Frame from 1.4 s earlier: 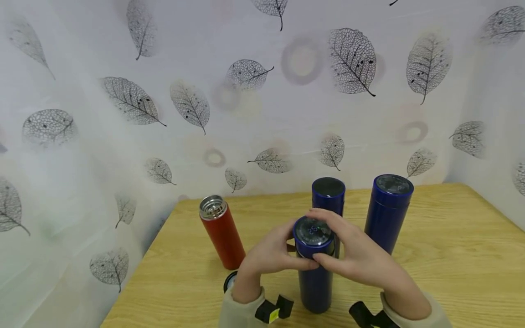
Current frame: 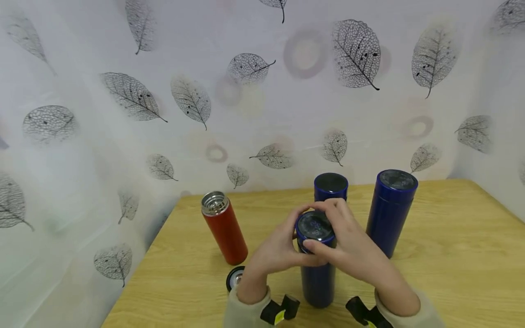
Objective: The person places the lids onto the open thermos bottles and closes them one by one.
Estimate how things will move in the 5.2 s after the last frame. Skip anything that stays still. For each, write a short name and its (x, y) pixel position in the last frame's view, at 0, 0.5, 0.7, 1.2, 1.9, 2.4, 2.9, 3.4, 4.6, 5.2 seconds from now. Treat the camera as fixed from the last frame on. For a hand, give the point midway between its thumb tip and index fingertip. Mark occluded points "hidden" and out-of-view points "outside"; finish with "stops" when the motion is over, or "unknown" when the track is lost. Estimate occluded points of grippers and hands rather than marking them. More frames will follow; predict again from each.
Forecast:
left hand: (319, 232) (321, 240) (322, 240) (321, 241) (320, 240) (320, 241) (319, 242) (318, 242) (320, 247) (321, 248)
right hand: (308, 223) (315, 223) (314, 225) (314, 222) (306, 227) (311, 226) (305, 232) (305, 233) (313, 235) (315, 231)

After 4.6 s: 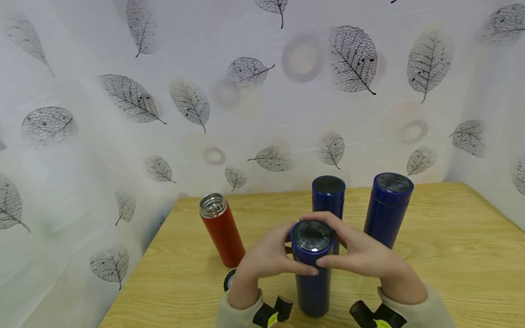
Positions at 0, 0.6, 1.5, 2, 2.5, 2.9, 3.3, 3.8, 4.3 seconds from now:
left hand: (318, 248) (319, 249) (311, 252) (313, 258) (315, 259) (318, 253) (317, 250) (319, 250) (315, 253)

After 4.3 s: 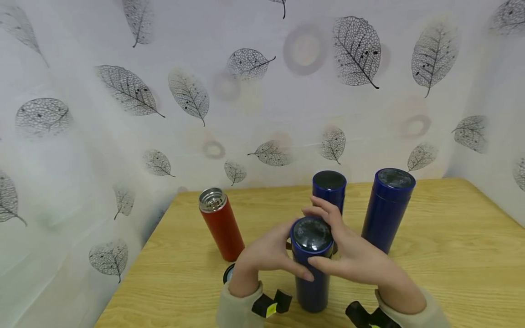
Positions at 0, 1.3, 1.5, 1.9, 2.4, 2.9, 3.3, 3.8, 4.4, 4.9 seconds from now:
slim blue thermos bottle: (312, 279) (290, 248) (284, 237) (279, 227) stops
blue thermos lid: (312, 237) (286, 207) (279, 198) (273, 189) stops
left hand: (315, 250) (288, 216) (281, 206) (271, 199) (269, 197) (273, 196) (290, 219) (237, 217) (208, 210) (211, 211)
right hand: (308, 228) (310, 214) (309, 215) (308, 214) (307, 214) (305, 219) (302, 222) (296, 225) (274, 221) (254, 222)

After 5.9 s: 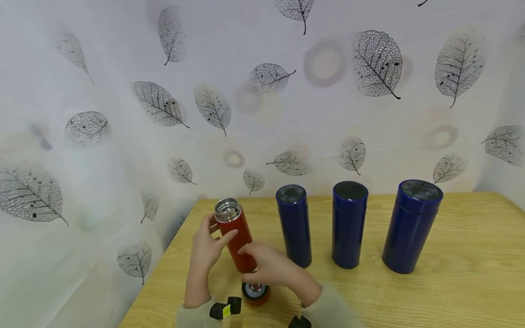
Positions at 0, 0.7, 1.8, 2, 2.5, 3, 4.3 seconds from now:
red thermos bottle: (238, 236) (238, 236) (237, 236) (239, 238) (253, 248) (284, 256) (340, 272)
red thermos lid with steel top: (256, 291) (251, 292) (257, 274) (266, 272) (304, 254) (338, 236) (355, 222)
left hand: (227, 221) (227, 222) (229, 219) (233, 222) (248, 230) (280, 238) (343, 246)
right hand: (238, 266) (237, 292) (254, 280) (264, 273) (302, 252) (334, 235) (346, 222)

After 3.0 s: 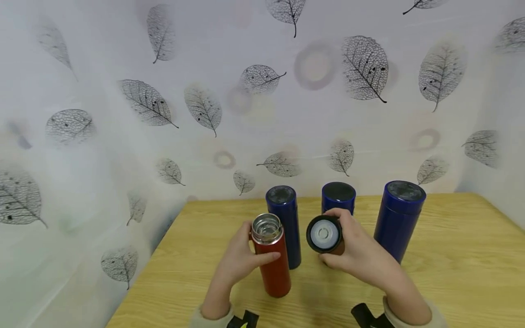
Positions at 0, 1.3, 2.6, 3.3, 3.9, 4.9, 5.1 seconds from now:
red thermos bottle: (273, 257) (328, 271) stops
red thermos lid with steel top: (326, 235) (340, 222) (327, 231) stops
left hand: (270, 239) (331, 245) (328, 241) stops
right hand: (323, 235) (334, 222) (316, 230) (327, 224) (331, 226) (322, 226) (327, 225)

